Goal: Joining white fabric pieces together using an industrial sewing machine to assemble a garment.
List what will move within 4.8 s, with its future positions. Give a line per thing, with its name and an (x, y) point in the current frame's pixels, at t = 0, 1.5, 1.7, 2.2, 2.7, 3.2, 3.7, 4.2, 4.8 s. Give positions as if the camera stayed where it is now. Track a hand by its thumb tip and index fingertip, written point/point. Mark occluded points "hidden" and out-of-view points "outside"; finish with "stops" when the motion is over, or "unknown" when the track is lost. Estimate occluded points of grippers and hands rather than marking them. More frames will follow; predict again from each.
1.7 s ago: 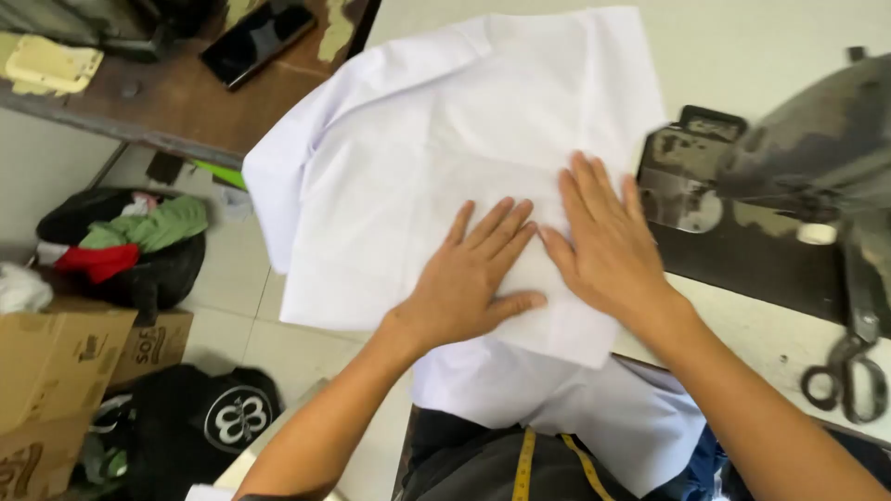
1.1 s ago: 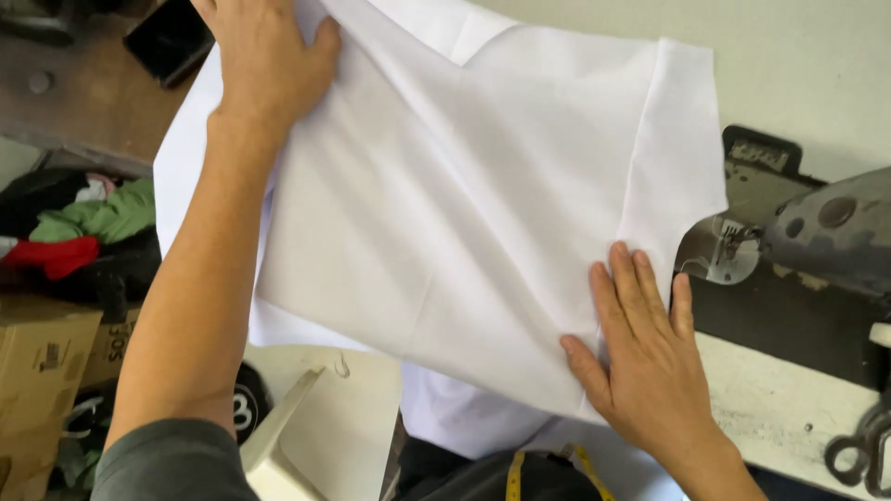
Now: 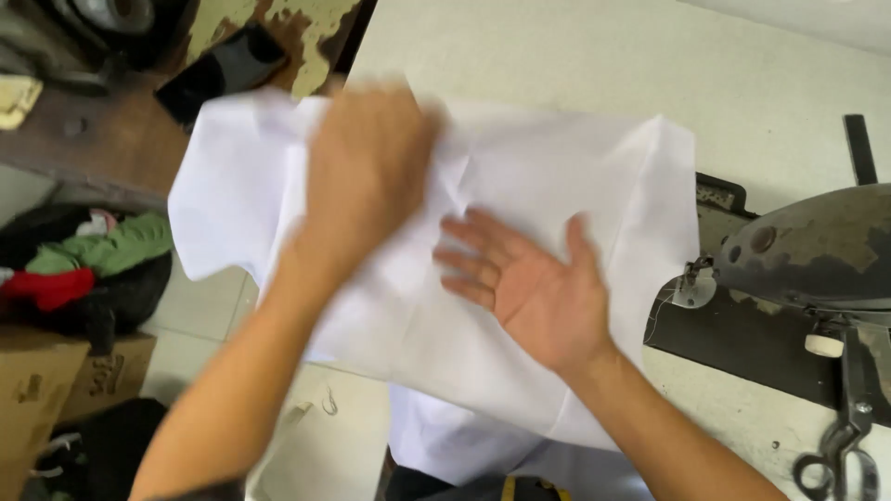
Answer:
white shirt back panel with yoke: (445, 257) (470, 279) (484, 302) (515, 310) (537, 365) (568, 442) stops
white shirt front panel with placket: (473, 445) (473, 445) (473, 445) (473, 445) (473, 445) (582, 480) outside outside (300, 491)
left hand: (434, 124)/(427, 138) (648, 275)/(652, 228) (649, 310)/(656, 249) (694, 331)/(699, 259) unknown
right hand: (570, 228)/(475, 213) (656, 369)/(665, 349) (703, 303)/(733, 294) (746, 282)/(758, 296) outside outside outside outside outside

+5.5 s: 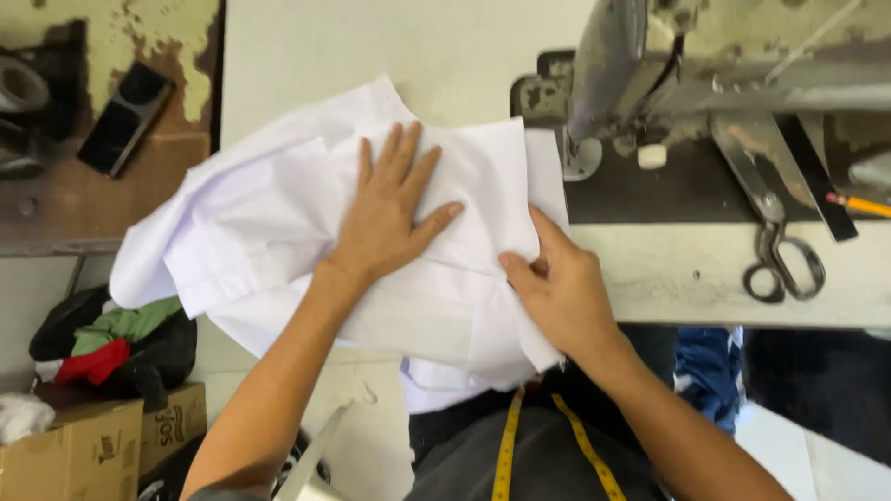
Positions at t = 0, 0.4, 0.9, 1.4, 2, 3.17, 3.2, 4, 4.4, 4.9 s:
white shirt back panel with yoke: (390, 317) (390, 317) (433, 312) (425, 321) (420, 319) (404, 327) (404, 327) (425, 321) (426, 310) (423, 310)
white shirt front panel with placket: (355, 230) (367, 227) (356, 239) (347, 231) (353, 226) (375, 230) (375, 230) (381, 245) (384, 241) (380, 232)
left hand: (465, 206)/(447, 147) (509, 149)/(551, 98) (540, 149)/(535, 155) (538, 151)/(532, 149) (539, 153)/(529, 160) (499, 156)/(513, 128) (497, 154)/(508, 132) (525, 143)/(520, 135) (525, 128)/(514, 129) (522, 125)/(509, 124)
right hand: (514, 256)/(528, 204) (530, 265)/(552, 209) (580, 324)/(588, 283) (562, 260)/(571, 233) (549, 174)/(545, 173) (540, 251)/(544, 267) (541, 249)/(544, 266) (544, 242)/(537, 246) (539, 246)/(550, 285) (541, 253)/(546, 280)

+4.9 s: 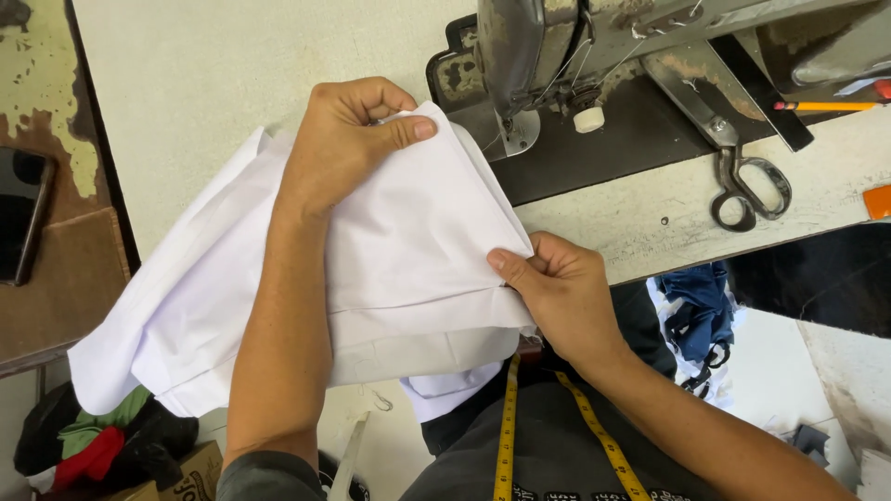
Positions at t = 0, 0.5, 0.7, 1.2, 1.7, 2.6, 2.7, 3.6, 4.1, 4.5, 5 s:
white shirt back panel with yoke: (383, 358) (367, 373) (369, 373) (382, 371) (386, 371) (384, 370) (385, 370) (400, 394) (406, 393) (420, 398) (463, 388)
white shirt front panel with placket: (334, 257) (321, 271) (329, 271) (343, 269) (345, 268) (341, 267) (342, 266) (324, 291) (330, 291) (341, 295) (341, 294)
left hand: (436, 125)/(422, 126) (440, 142)/(442, 122) (442, 130)/(440, 120) (450, 124)/(441, 135) (444, 125)/(437, 136) (432, 121)/(431, 127) (431, 120)/(431, 127) (501, 181)/(494, 177) (503, 178)/(495, 176) (499, 178)/(492, 174) (516, 234)/(513, 195)
right hand: (495, 253)/(508, 281) (504, 258)/(500, 265) (506, 258)/(499, 265) (507, 261)/(505, 291) (505, 261)/(511, 301) (509, 261)/(504, 282) (510, 260)/(503, 283) (528, 310)/(524, 333) (531, 313)/(533, 334) (528, 249)/(524, 212) (515, 255)/(518, 212)

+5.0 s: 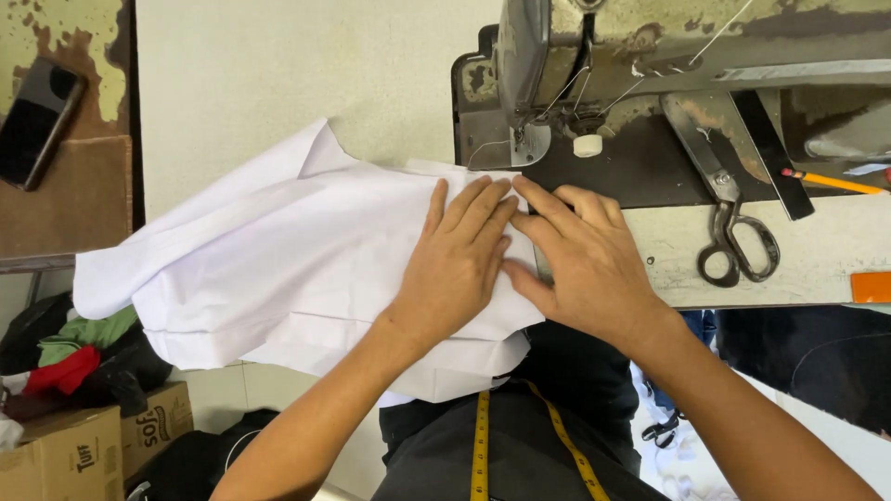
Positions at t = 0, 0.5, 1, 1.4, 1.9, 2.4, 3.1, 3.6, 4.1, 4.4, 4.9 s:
white shirt back panel with yoke: (425, 380) (420, 364) (415, 346) (419, 348) (421, 344) (423, 352) (461, 382) (464, 382) (465, 379) (466, 376) (444, 355)
white shirt front panel with placket: (327, 264) (324, 251) (328, 232) (332, 235) (331, 229) (330, 238) (340, 250) (345, 251) (345, 251) (341, 252) (332, 231)
left hand: (507, 243)/(513, 204) (516, 245)/(513, 191) (519, 218)/(517, 164) (523, 222)/(518, 165) (525, 218)/(521, 159) (528, 231)/(523, 171) (512, 287)/(506, 282) (513, 283)/(508, 285) (515, 283)/(508, 289) (516, 289)/(515, 280) (509, 290)/(517, 253)
right hand: (502, 262)/(513, 222) (541, 185)/(541, 174) (546, 131)/(560, 104) (551, 92)/(563, 66) unknown

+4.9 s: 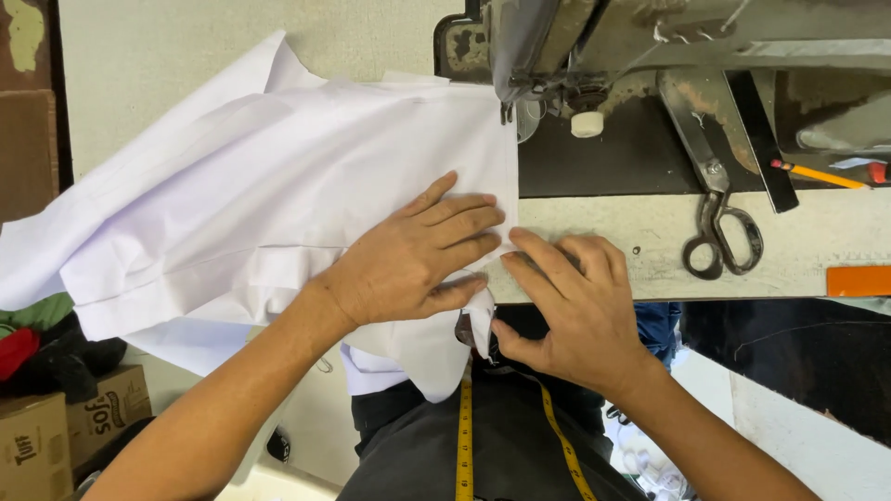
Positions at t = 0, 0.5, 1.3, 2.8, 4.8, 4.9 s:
white shirt back panel with yoke: (418, 348) (403, 320) (417, 304) (398, 283) (394, 282) (381, 300)
white shirt front panel with placket: (292, 209) (287, 180) (299, 168) (275, 138) (245, 150) (229, 170)
left hand: (490, 280)/(500, 240) (485, 240)/(494, 206) (492, 189)/(490, 191) (480, 171)/(497, 141) (442, 56)/(442, 52) (392, 57)/(396, 59)
right hand: (488, 314)/(504, 258) (486, 282)/(508, 223) (496, 261)/(510, 196) (503, 242)/(511, 169) unknown

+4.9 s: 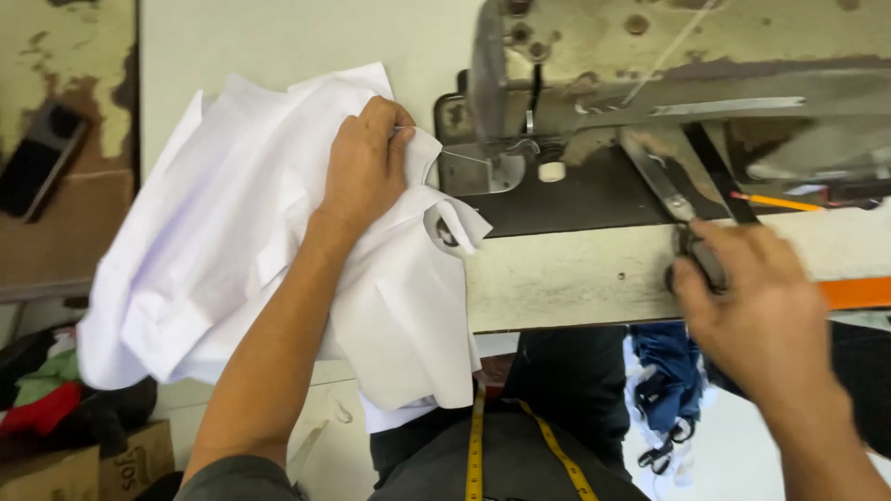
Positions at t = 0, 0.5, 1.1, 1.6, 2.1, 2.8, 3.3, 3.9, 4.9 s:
white shirt back panel with yoke: (397, 327) (364, 342) (362, 338) (308, 382) outside outside outside outside (417, 445)
white shirt front panel with placket: (271, 223) (227, 283) (219, 281) (109, 353) outside outside outside (418, 447) (445, 374)
large metal tailor's scissors: (679, 209) (655, 236) (443, 304) (647, 238) outside stops
left hand: (399, 128)/(402, 129) (345, 186)/(348, 185) (360, 194)/(361, 193) (192, 278)/(221, 261) outside/(20, 494) outside outside (378, 341)/(371, 398) (431, 337)/(410, 338)
right hand: (694, 252)/(709, 220) (671, 291)/(668, 237) (485, 316)/(463, 284) (628, 280)/(640, 230) outside (203, 445)/(184, 413) outside (408, 395)/(420, 362) (427, 308)/(430, 307)

